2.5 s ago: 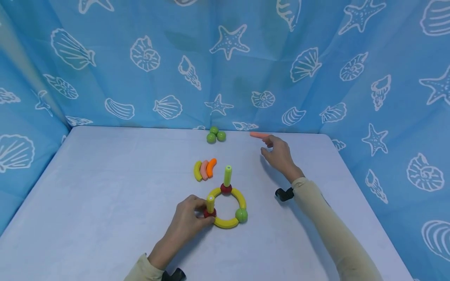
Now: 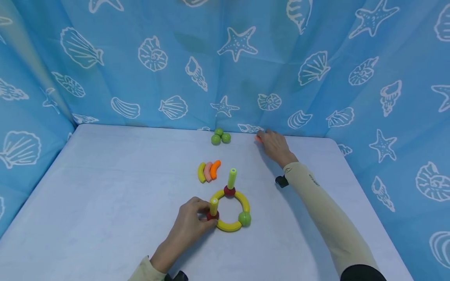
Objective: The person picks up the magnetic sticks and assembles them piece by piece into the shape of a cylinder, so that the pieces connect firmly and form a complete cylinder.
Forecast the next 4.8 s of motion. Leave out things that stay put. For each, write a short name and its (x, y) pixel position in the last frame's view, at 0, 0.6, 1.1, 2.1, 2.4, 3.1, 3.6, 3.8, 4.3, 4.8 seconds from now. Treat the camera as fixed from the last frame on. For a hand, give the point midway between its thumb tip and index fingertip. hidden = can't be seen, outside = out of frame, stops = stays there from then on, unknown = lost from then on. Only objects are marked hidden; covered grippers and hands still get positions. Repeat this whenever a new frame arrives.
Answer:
pink straight magnetic stick: (259, 139) (262, 145) (262, 153) (258, 180) (255, 189) (250, 204) (250, 208) stops
right hand: (263, 139) (263, 145) (263, 152) (260, 177) (257, 187) (251, 203) (250, 206) (249, 209) (247, 214) (248, 217)

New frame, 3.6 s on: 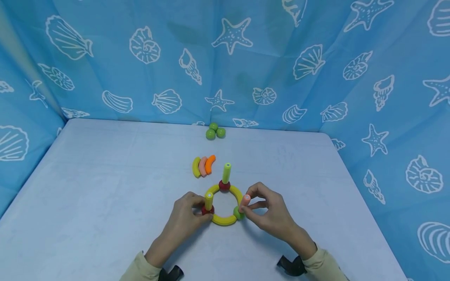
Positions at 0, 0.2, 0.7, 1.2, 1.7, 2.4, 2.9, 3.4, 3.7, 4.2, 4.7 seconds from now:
left hand: (216, 207) (216, 207) (216, 207) (216, 207) (217, 207) (209, 208) (186, 191) (184, 154) (190, 142) (206, 135) (215, 134)
right hand: (245, 201) (244, 203) (242, 208) (243, 212) (242, 213) (241, 213) (243, 211) stops

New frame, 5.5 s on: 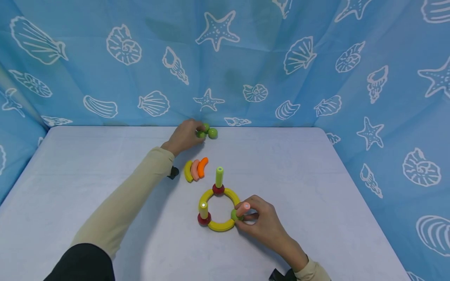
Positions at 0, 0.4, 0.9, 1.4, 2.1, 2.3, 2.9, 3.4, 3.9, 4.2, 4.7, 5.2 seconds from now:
pink straight magnetic stick: (243, 209) (243, 210) (246, 214) stops
green magnetic ball: (201, 135) (194, 134) (181, 138) (167, 149) (162, 173) (167, 178) (189, 184) (204, 178) (217, 173) (221, 171) (225, 171) (227, 173)
left hand: (209, 137) (203, 137) (191, 140) (178, 149) (174, 171) (179, 177) (199, 187) (214, 180) (225, 175) (229, 174) (232, 175) (234, 177)

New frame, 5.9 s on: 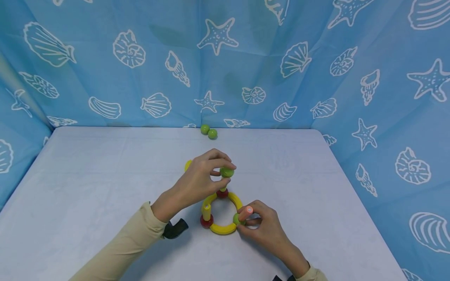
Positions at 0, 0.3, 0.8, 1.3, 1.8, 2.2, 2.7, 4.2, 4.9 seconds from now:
left hand: (235, 175) (235, 175) (235, 173) (232, 172) (220, 174) (214, 180) (206, 192) (179, 173) (182, 155)

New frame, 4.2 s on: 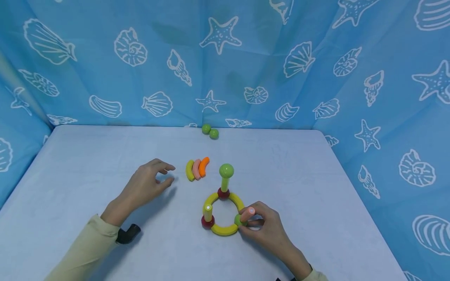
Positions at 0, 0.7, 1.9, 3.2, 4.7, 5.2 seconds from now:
green magnetic ball: (206, 129) (206, 129) (206, 129) (209, 129) (192, 134) (180, 139)
left hand: (180, 173) (184, 155) (199, 140) (214, 134) (199, 138) (190, 141)

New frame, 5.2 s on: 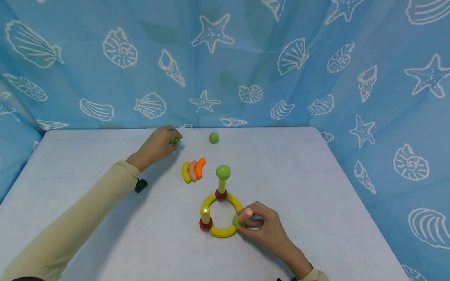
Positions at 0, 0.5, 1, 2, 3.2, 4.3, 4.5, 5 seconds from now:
green magnetic ball: (174, 140) (166, 145) (161, 153) (165, 175) (188, 200) (204, 207) stops
left hand: (185, 142) (178, 147) (173, 155) (177, 179) (199, 205) (215, 212) stops

